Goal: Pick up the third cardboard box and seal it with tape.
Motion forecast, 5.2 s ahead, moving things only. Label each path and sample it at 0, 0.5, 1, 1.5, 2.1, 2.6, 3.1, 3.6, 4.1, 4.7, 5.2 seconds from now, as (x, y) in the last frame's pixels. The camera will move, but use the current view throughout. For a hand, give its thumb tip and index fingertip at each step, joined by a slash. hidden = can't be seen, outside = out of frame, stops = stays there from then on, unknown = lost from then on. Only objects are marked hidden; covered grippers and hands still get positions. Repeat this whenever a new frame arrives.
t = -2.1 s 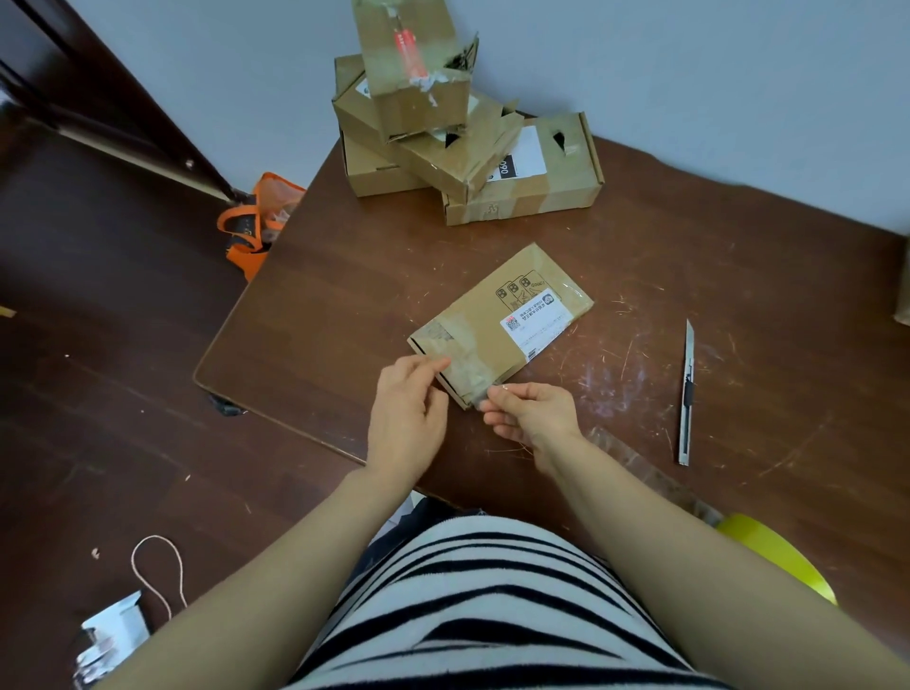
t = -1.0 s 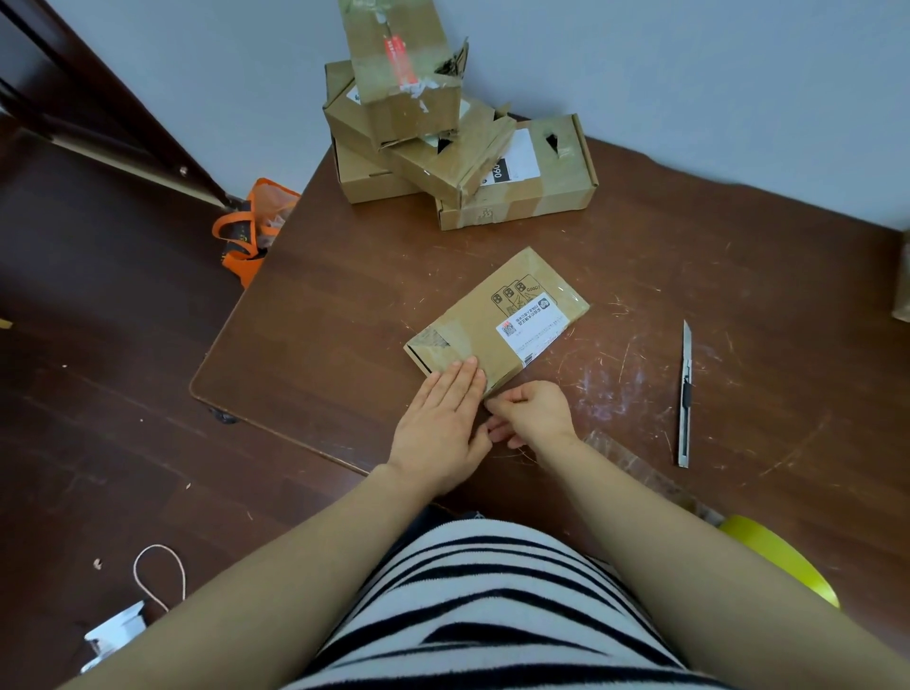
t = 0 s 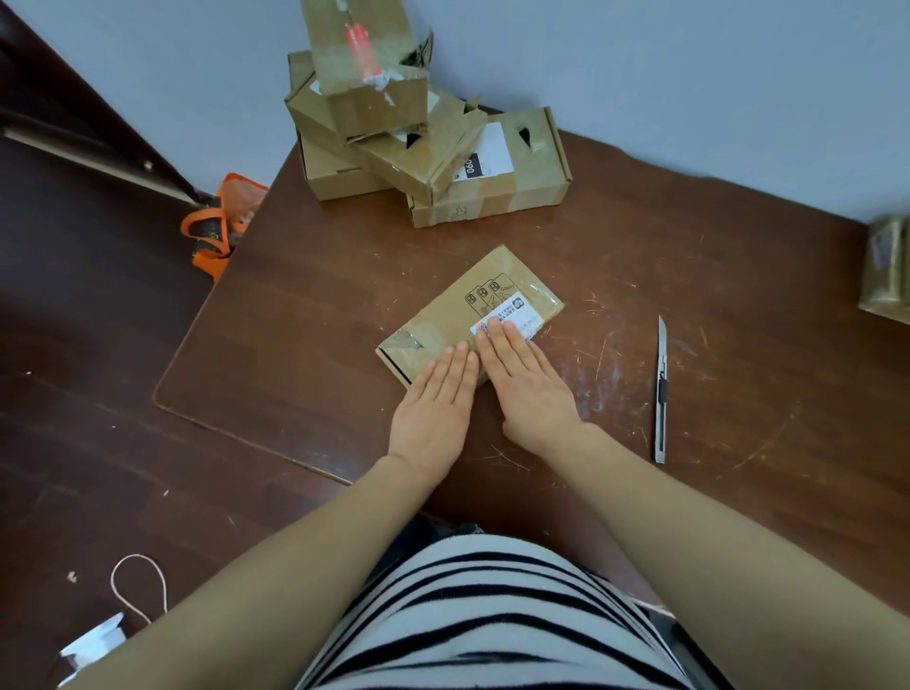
flat cardboard box with white labels: (471, 326) (471, 326) (471, 326) (471, 326) (479, 339) (530, 344) stops
yellow roll of packing tape: (749, 566) (749, 566) (749, 566) (749, 566) (749, 566) (749, 566) (735, 586) (735, 580) (725, 587) (718, 625) (735, 605)
left hand: (459, 391)/(457, 359) (442, 402)/(448, 366) (453, 401)/(454, 370) (430, 410)/(443, 381) (452, 428)/(389, 319) (509, 437)/(501, 371) (491, 422)/(500, 390) (474, 426)/(479, 370) (514, 410)/(512, 353) (605, 461)/(598, 481) (588, 404)/(582, 411)
right hand: (509, 391)/(485, 324) (509, 390)/(483, 323) (503, 391)/(478, 323) (507, 396)/(478, 327) (568, 384)/(532, 320) (686, 481)/(734, 495) (663, 508)/(694, 492) (659, 517)/(689, 491) (686, 496)/(685, 498) (659, 484)/(685, 507) (684, 459)/(688, 490)

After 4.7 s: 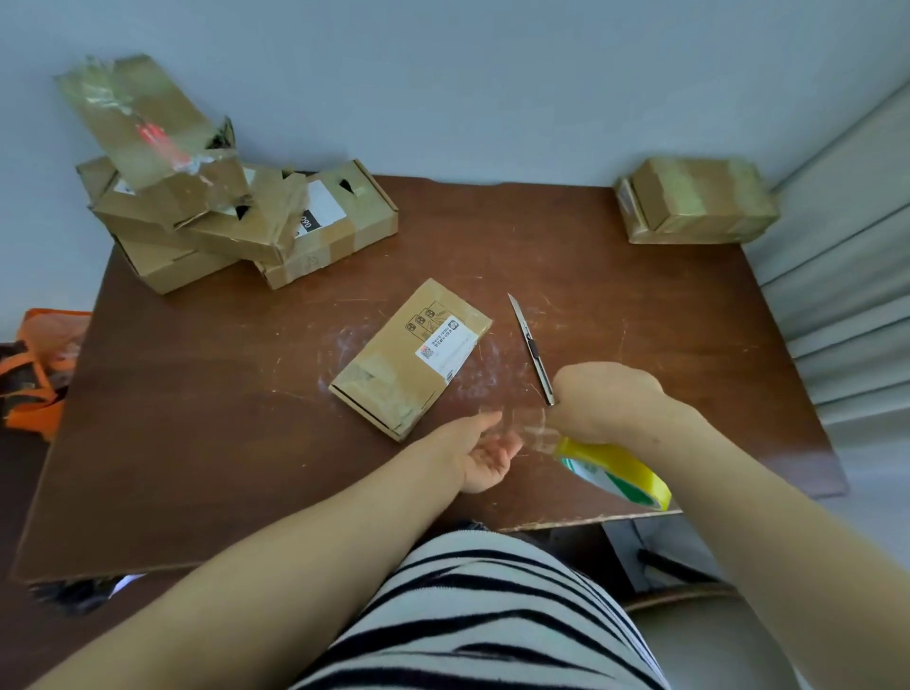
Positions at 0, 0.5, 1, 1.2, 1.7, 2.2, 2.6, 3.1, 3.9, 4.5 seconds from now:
yellow roll of packing tape: (614, 472) (615, 453) (513, 432) (472, 421) (479, 440) (468, 455) (467, 456) (462, 459) stops
left hand: (511, 418)/(513, 436) (478, 375)/(475, 382) (364, 336)/(361, 338) (331, 333)/(329, 333) (331, 348)/(334, 356) (332, 354)/(334, 360) (332, 355)/(335, 362) (334, 355)/(335, 365) (324, 362)/(292, 346) (360, 368)/(351, 354)
right hand: (549, 407)/(570, 412) (555, 378)/(568, 401) (471, 396)/(460, 347) (463, 398)/(445, 341) (445, 405)/(437, 406) (433, 411)/(429, 416) (429, 413)/(424, 419) (426, 417)/(421, 428) (425, 420)/(427, 429) (414, 418)/(419, 434)

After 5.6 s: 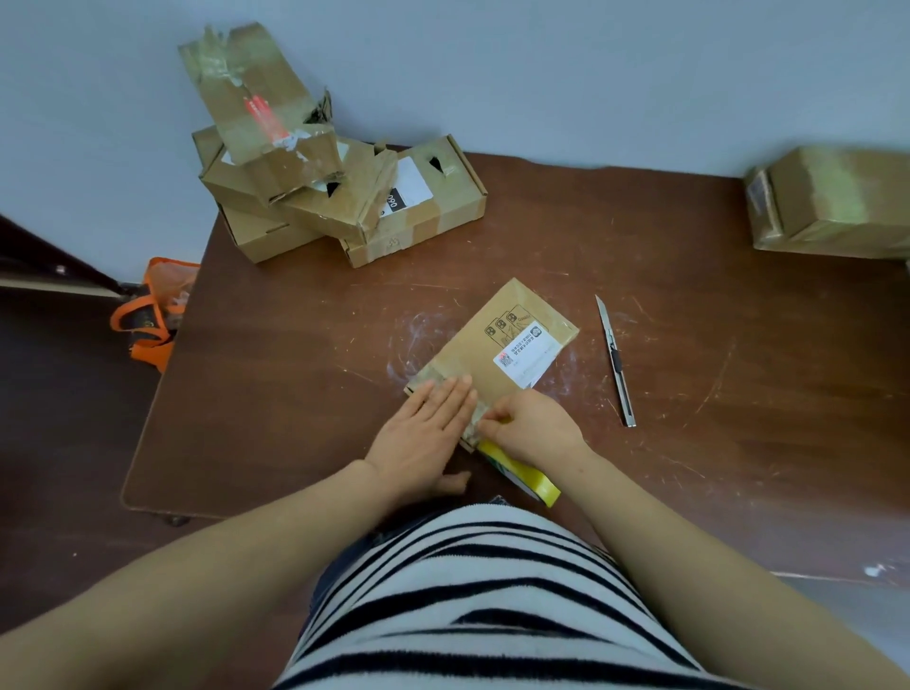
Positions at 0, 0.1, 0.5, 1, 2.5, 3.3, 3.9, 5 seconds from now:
flat cardboard box with white labels: (492, 363) (492, 363) (493, 365) (486, 332) (478, 332) (467, 353) stops
yellow roll of packing tape: (518, 471) (518, 470) (520, 471) (504, 425) (490, 436) (432, 374) (459, 434) (498, 472)
left hand: (467, 479)/(465, 400) (470, 489)/(465, 420) (496, 455)/(443, 355) (453, 419)/(453, 365) (407, 402)/(447, 331) (442, 458)/(370, 341) (437, 438)/(379, 328) (459, 442)/(438, 351)
right hand: (481, 419)/(484, 431) (478, 418)/(484, 431) (481, 419)/(484, 430) (472, 373)/(454, 377) (460, 389)/(446, 388) (381, 347)/(390, 308) (435, 400)/(425, 387) (458, 426)/(473, 440)

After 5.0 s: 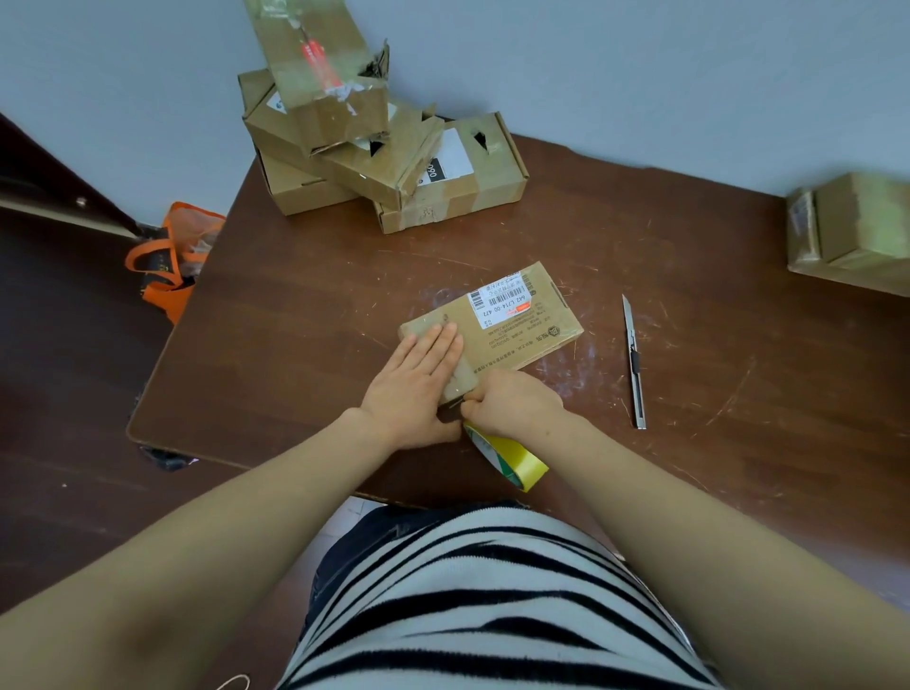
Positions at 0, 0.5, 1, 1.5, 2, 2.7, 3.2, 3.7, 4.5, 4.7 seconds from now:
flat cardboard box with white labels: (492, 334) (492, 334) (492, 334) (519, 323) (491, 296) (508, 341) (518, 339) stops
yellow roll of packing tape: (505, 454) (507, 451) (505, 447) (526, 405) (492, 387) (456, 338) (464, 348) (548, 478) stops
left hand: (470, 419)/(459, 327) (456, 433)/(461, 380) (449, 404)/(460, 363) (475, 404)/(472, 350) (450, 351)/(436, 303) (467, 447)/(405, 312) (478, 415)/(404, 306) (476, 410)/(417, 303) (516, 341)/(464, 283) (515, 358)/(465, 303)
right hand: (470, 404)/(484, 419) (477, 396)/(486, 413) (471, 388)/(478, 410) (469, 332)/(475, 357) (469, 341)/(450, 333) (417, 286)/(428, 291) (463, 344)/(473, 275) (524, 438)/(503, 413) (503, 429)/(511, 435) (502, 430)/(511, 427)

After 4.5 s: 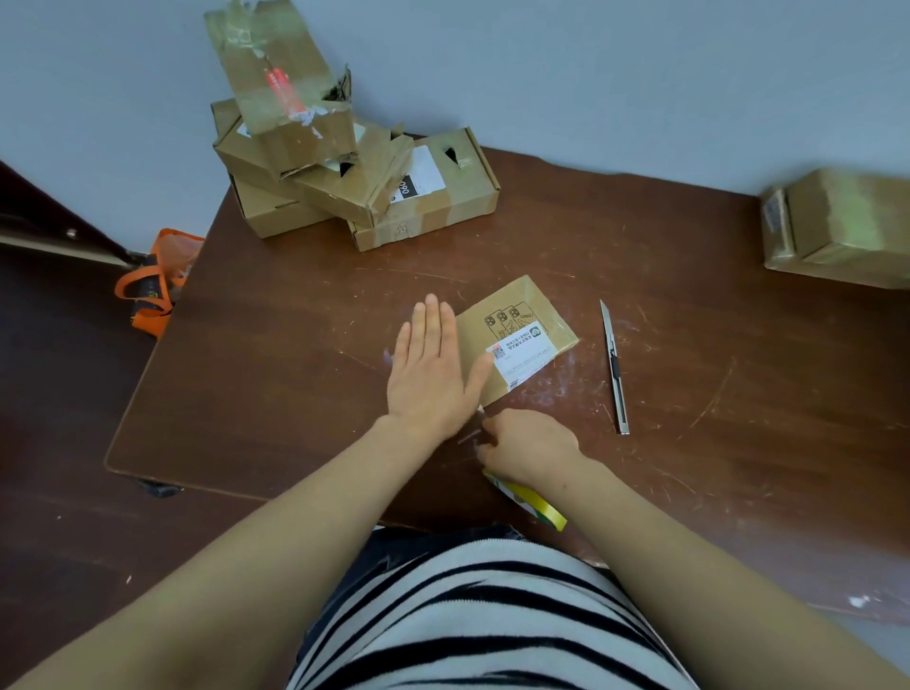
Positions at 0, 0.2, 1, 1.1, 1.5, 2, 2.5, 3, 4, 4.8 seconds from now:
flat cardboard box with white labels: (489, 346) (489, 346) (489, 346) (489, 346) (489, 346) (495, 330) (477, 321) (455, 327) stops
yellow roll of packing tape: (526, 495) (528, 495) (528, 495) (529, 497) (529, 496) (491, 407) (491, 442) (440, 375) (498, 463) (500, 460)
left hand: (489, 352)/(437, 297) (492, 369)/(441, 316) (477, 426)/(467, 385) (477, 422)/(461, 375) (462, 411)/(444, 337) (450, 397)/(434, 341) (431, 383)/(425, 351) (394, 330)/(385, 327) (441, 347)/(429, 307) (444, 393)/(438, 334)
right hand: (482, 441)/(492, 447) (481, 443)/(492, 439) (487, 440)/(487, 417) (487, 441)/(489, 417) (489, 440)/(486, 412) (461, 364)/(450, 330) (461, 409)/(453, 410) (405, 356)/(419, 303) (449, 410)/(451, 420) (459, 405)/(457, 414)

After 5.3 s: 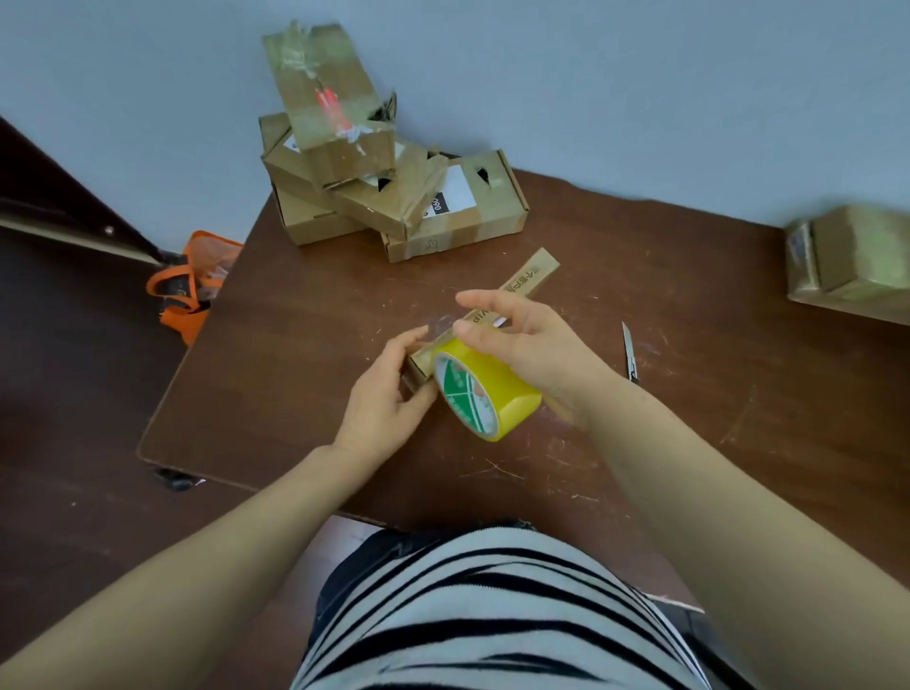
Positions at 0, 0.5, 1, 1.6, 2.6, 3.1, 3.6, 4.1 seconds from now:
flat cardboard box with white labels: (481, 319) (488, 374) (498, 366) (498, 357) (494, 350) stops
yellow roll of packing tape: (486, 388) (466, 407) (444, 358) (497, 499) (494, 464) (500, 473) (498, 473) (503, 467)
silver and black utility knife: (631, 370) (631, 370) (631, 370) (631, 370) (631, 370) (631, 370) (641, 387) (588, 360)
left hand: (439, 378)/(426, 327) (423, 380)/(423, 361) (464, 445)/(397, 329) (462, 430)/(398, 324) (505, 368)/(458, 311) (439, 396)/(427, 403) (484, 435)/(492, 438) (478, 435)/(486, 434)
right hand: (450, 325)/(448, 298) (432, 375)/(436, 353) (419, 336)/(435, 291) (473, 450)/(459, 437) (476, 432)/(484, 402) (486, 448)/(498, 400) (631, 393)/(655, 369) (592, 363)/(588, 378)

